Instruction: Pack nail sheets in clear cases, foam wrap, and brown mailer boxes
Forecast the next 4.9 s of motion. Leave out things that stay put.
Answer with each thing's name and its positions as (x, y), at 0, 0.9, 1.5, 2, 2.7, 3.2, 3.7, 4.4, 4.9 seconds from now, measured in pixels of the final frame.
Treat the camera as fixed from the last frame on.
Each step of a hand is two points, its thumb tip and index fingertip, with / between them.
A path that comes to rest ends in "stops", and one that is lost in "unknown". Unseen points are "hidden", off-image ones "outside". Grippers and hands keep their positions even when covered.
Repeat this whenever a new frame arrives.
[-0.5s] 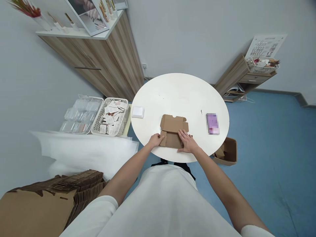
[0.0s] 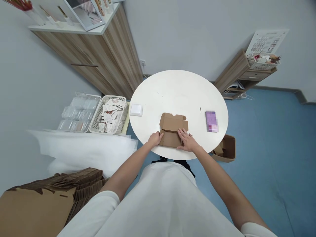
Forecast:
brown cardboard mailer box: (173, 130) (171, 129) (173, 128) (172, 127) (173, 127) (173, 126) (180, 123) stops
left hand: (163, 134)/(160, 138) (166, 147)/(165, 128) (168, 144)/(164, 127) (168, 145)/(164, 127) (164, 141)/(162, 134) (165, 142)/(161, 134) (173, 138)/(171, 130) (160, 136)/(155, 129) (133, 113)/(129, 110)
right hand: (177, 148)/(178, 131) (177, 149)/(176, 129) (190, 137)/(191, 132) (183, 135)/(183, 133) (183, 137)/(184, 135) (183, 140)/(185, 135) (188, 139)/(189, 132) (178, 139)/(180, 132) (144, 114)/(147, 113)

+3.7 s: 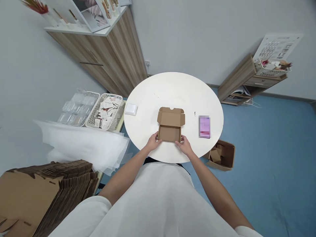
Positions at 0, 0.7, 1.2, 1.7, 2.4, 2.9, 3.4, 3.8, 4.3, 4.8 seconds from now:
white foam-wrapped packet: (131, 109) (131, 109) (131, 109) (133, 113) (165, 129) (169, 133) stops
left hand: (161, 140)/(161, 132) (150, 136)/(146, 130) (127, 112)/(124, 109) (129, 115)/(130, 112) (159, 133)/(160, 127) (163, 136)/(165, 131) (163, 136)/(165, 135) (153, 117)/(155, 121) (159, 123)/(163, 120) (155, 130)/(161, 126)
right hand: (176, 142)/(180, 135) (165, 141)/(169, 135) (137, 114)/(141, 113) (138, 115)/(140, 113) (169, 133)/(171, 129) (175, 138)/(174, 134) (176, 137)/(174, 132) (189, 121)/(186, 120) (183, 115)/(178, 115) (181, 131)/(179, 125)

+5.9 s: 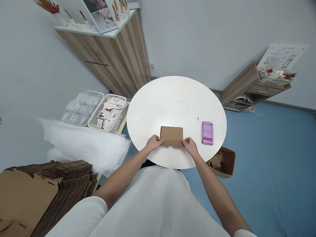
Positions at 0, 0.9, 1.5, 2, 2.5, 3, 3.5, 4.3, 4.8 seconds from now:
left hand: (164, 140)/(159, 139) (162, 148)/(161, 136) (163, 133)/(163, 127) (162, 131)/(163, 124) (163, 129)/(163, 126) (162, 132)/(165, 126) (161, 131)/(165, 126) (164, 136)/(165, 127) (162, 137)/(161, 130)
right hand: (183, 139)/(184, 142) (179, 151)/(182, 141) (186, 131)/(183, 132) (185, 127)/(186, 134) (185, 128)/(182, 128) (185, 129)/(182, 126) (185, 133)/(181, 127) (182, 136)/(182, 128) (183, 139)/(183, 132)

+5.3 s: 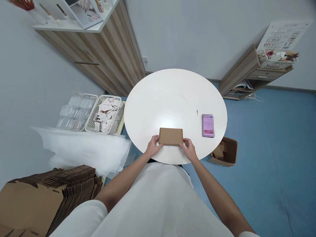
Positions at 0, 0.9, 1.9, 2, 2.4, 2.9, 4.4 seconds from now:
brown cardboard mailer box: (171, 136) (171, 141) (272, 166) (276, 165) (219, 153) (219, 153) hidden
left hand: (163, 145)/(160, 136) (161, 142)/(163, 136) (261, 165)/(260, 154) (262, 166)/(262, 155) (227, 156)/(226, 151) (167, 149)/(167, 144) (95, 127)/(94, 126)
right hand: (181, 144)/(183, 139) (183, 146)/(183, 139) (276, 178)/(282, 177) (277, 180)/(282, 178) (248, 164)/(247, 160) (184, 146)/(182, 144) (100, 126)/(99, 124)

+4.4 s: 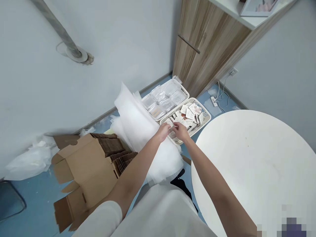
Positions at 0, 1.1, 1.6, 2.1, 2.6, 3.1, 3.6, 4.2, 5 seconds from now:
white card of dark pink nails: (171, 126) (198, 144) (249, 207) (266, 225) (252, 205) (231, 186) (205, 162) (204, 159) (207, 150)
left hand: (171, 127)/(170, 125) (194, 145)/(192, 142) (244, 206)/(239, 200) (260, 224)/(250, 216) (248, 203)/(239, 197) (225, 188)/(224, 173) (201, 166)/(203, 156) (198, 165)/(200, 152) (200, 156)/(202, 143)
right hand: (174, 129)/(173, 124) (207, 144)/(203, 140) (262, 216)/(253, 205) (284, 228)/(270, 212) (254, 222)/(260, 200) (230, 198)/(238, 182) (204, 170)/(211, 158) (202, 166)/(214, 158) (209, 158)/(214, 154)

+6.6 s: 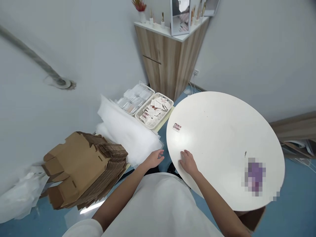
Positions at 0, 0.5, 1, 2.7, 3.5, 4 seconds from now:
clear plastic case: hidden hidden hidden (142, 100) (152, 143) (190, 173)
left hand: (164, 156)/(164, 151) (141, 149)/(142, 140) (133, 117)/(133, 112) (138, 99)/(138, 100) (147, 148)/(147, 148) (181, 169)/(183, 165)
right hand: (181, 160)/(181, 152) (159, 146)/(159, 139) (143, 113)/(144, 110) (144, 100)/(146, 96) (156, 147)/(159, 144) (200, 178)/(200, 170)

